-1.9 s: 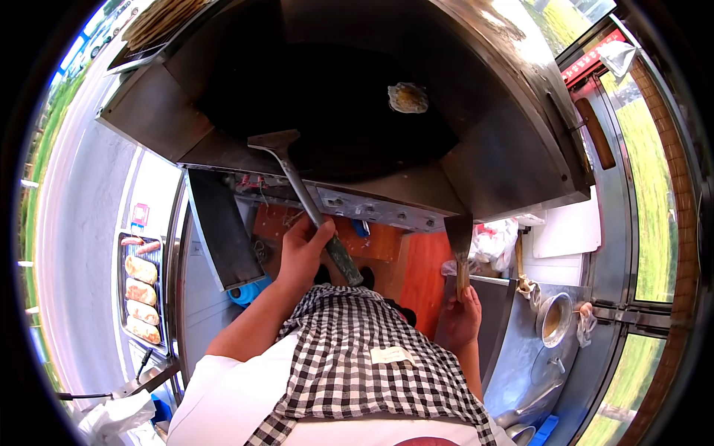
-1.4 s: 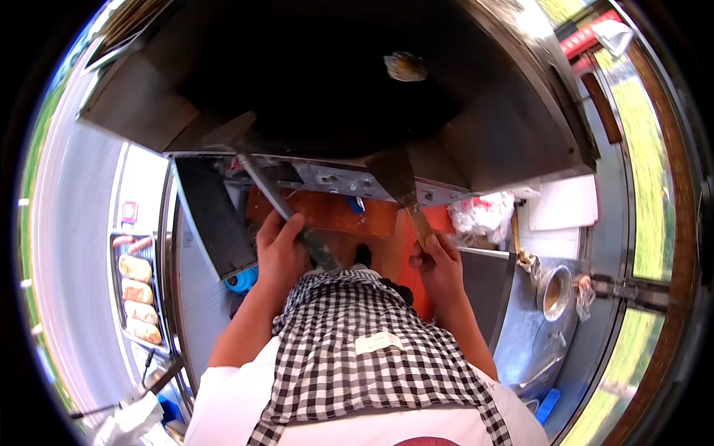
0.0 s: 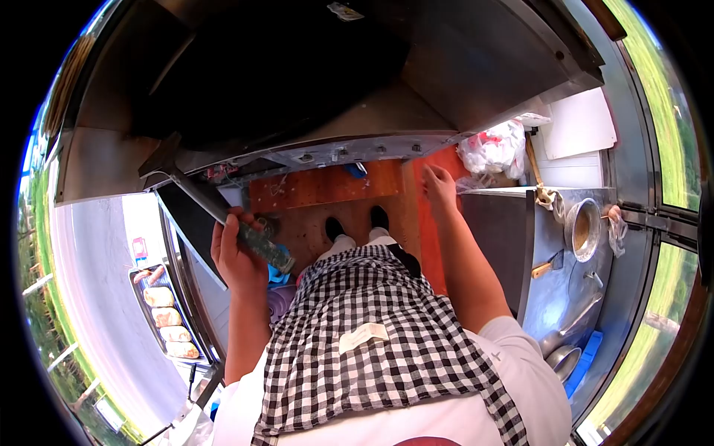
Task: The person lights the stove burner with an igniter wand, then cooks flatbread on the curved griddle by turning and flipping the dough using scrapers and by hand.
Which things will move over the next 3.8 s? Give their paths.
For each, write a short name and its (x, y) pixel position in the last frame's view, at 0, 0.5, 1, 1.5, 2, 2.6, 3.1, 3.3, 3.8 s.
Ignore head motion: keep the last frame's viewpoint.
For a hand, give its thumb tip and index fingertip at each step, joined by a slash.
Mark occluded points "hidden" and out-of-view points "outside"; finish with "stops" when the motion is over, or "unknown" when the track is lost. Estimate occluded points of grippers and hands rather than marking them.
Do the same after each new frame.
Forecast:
long metal scraper with green handle: (214, 206) (198, 228) (193, 213) (208, 214) (206, 214) (205, 209) (204, 214) (207, 215) (207, 229)
left hand: (228, 219)/(237, 209) (215, 236)/(220, 226) (213, 228)/(219, 219) (227, 229)/(234, 221) (228, 231)/(233, 226) (225, 230)/(232, 224) (225, 233)/(231, 227) (227, 235)/(232, 229) (223, 247)/(229, 241)
right hand: (426, 167)/(426, 170) (427, 145)/(415, 148) (429, 144)/(418, 150) (400, 145)/(387, 151) (399, 145)/(386, 149) (366, 149)/(356, 156) (366, 146)/(354, 153) (364, 146)/(352, 153) (319, 150)/(318, 157)

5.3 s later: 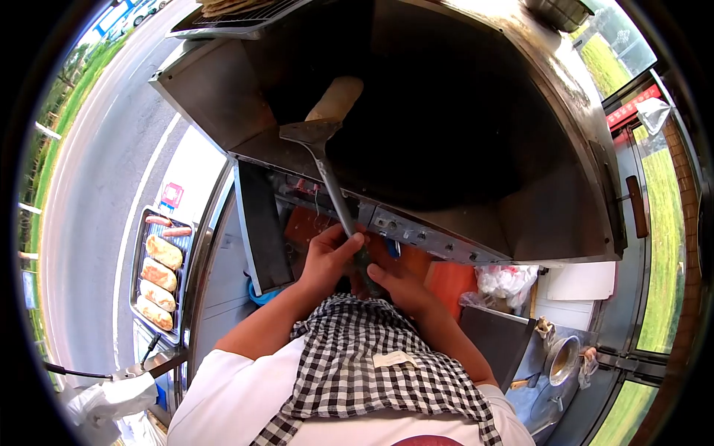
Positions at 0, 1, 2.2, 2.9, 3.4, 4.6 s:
long metal scraper with green handle: (338, 203) (386, 214) (329, 217) (415, 205) (462, 234) (498, 417)
left hand: (358, 236)/(362, 231) (387, 248)/(390, 246) (356, 252)/(354, 245) (406, 242)/(404, 235) (419, 272)/(421, 266) (440, 313)/(440, 309)
right hand: (368, 268)/(363, 251) (403, 266)/(392, 269) (425, 251)/(417, 257) (437, 256)/(427, 253) (472, 306)/(463, 296) (484, 424)/(479, 418)

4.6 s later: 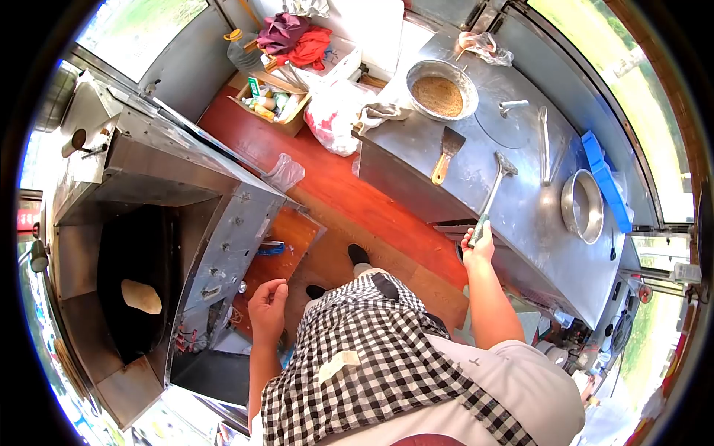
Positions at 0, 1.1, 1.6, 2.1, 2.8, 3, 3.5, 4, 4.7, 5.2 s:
small black valve knob: hidden hidden hidden hidden hidden hidden hidden hidden (362, 363) (379, 355)
left hand: (283, 287)/(283, 282) (244, 325)/(247, 323) (262, 338)/(264, 336) (276, 323)/(279, 325) (292, 308)/(294, 310) (289, 317)/(292, 318) (315, 367)/(317, 367) (363, 375)/(367, 373) (361, 360)/(359, 358) (379, 351)/(375, 351)
right hand: (489, 221)/(478, 225) (395, 238)/(395, 246) (363, 220)/(364, 224) (418, 206)/(419, 204) (433, 204)/(431, 202) (395, 210)/(393, 209) (311, 256)/(313, 254) (314, 289)/(313, 279) (326, 305)/(326, 294) (310, 282)/(310, 275)

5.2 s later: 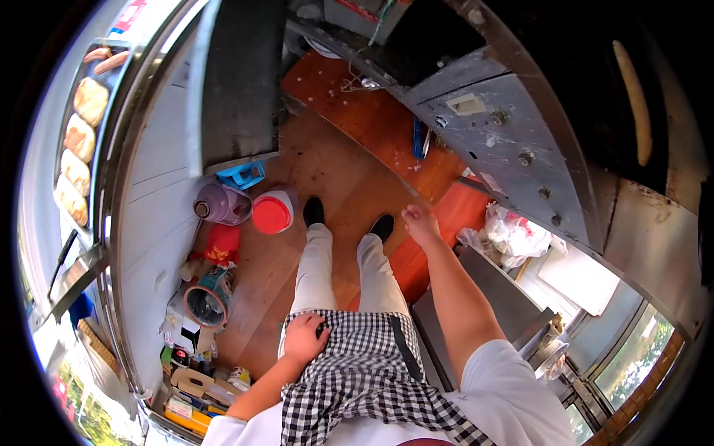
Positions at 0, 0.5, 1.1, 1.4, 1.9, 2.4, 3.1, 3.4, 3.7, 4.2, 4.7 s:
blue igniter wand: (418, 138) (418, 138) (412, 125) (418, 179) (509, 260) (578, 258) (587, 252) (589, 250) (595, 250) (614, 228) (652, 95)
small black valve knob: (320, 330) (318, 318) (318, 316) (324, 316) hidden hidden hidden hidden hidden hidden hidden
left hand: (327, 330)/(322, 322) (326, 316)/(321, 309) (326, 313)/(321, 310) (335, 315)/(328, 310) (482, 181)/(469, 174) (538, 166)/(517, 169) (556, 193)/(545, 204) (548, 191)/(554, 213) (559, 227)/(545, 230) (557, 215)/(566, 241) (362, 256)/(353, 251)
right hand: (405, 211)/(410, 208) (415, 156)/(422, 153) (397, 143)/(407, 143) (412, 221)/(420, 219) (489, 335)/(503, 327) (531, 338)/(545, 334) (540, 329)/(554, 323) (542, 328)/(555, 322) (547, 328)/(560, 323) (564, 325)/(574, 317) (656, 226)/(654, 199)

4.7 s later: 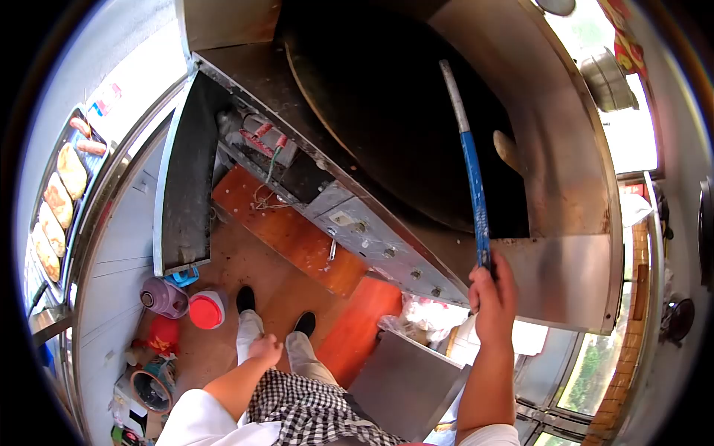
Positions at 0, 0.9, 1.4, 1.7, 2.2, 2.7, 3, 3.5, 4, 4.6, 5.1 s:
blue igniter wand: (472, 167) (404, 68) (394, 48) (393, 44) (422, 53) (474, 81) (472, 81) (483, 115) (499, 193) (484, 184) (474, 201)
left hand: (280, 344)/(273, 341) (254, 344)/(246, 336) (252, 344)/(245, 338) (252, 345)/(245, 338) (255, 345)/(250, 340) (251, 344)/(244, 338) (251, 344)/(244, 338) unknown
right hand: (481, 270)/(484, 249) (409, 118)/(416, 118) (398, 100)/(402, 111) (400, 96)/(403, 111) (438, 97)/(437, 115) (476, 98)/(467, 112) (471, 93)/(461, 108) (483, 142)/(473, 157) (490, 231)/(476, 241) (472, 235)/(463, 243) (464, 278)/(455, 276)

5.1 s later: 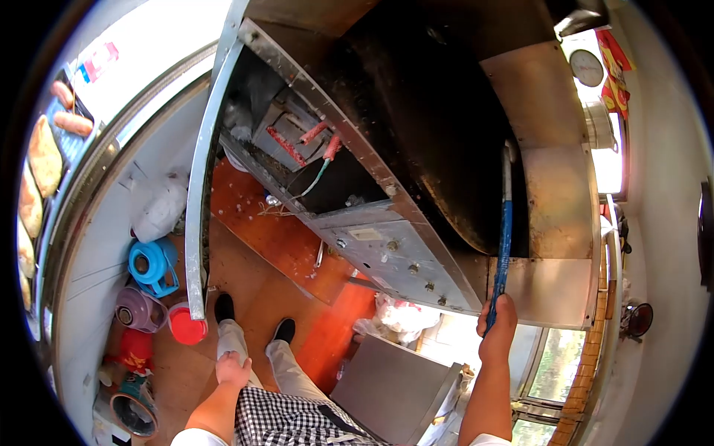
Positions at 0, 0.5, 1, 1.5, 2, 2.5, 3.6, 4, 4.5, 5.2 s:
blue igniter wand: (505, 232) (502, 282) (524, 364) (502, 401) (466, 430) (458, 427) (449, 426) stops
left hand: (247, 361)/(237, 356) (223, 376)/(211, 369) (257, 341)/(247, 338) (298, 334)/(286, 336) (312, 327)/(305, 327) (343, 347)/(333, 349) (312, 342)/(301, 339) (300, 347)/(291, 346) (304, 361)/(289, 351) (294, 369)/(282, 365)
right hand: (504, 295)/(492, 292) (502, 369)/(506, 359) (511, 420)/(517, 413) (490, 420)/(484, 422) (462, 431)/(453, 435) (451, 429)/(446, 434) (446, 438)/(448, 440) (449, 438)/(450, 439) (457, 416)/(457, 416) (489, 389)/(488, 388)

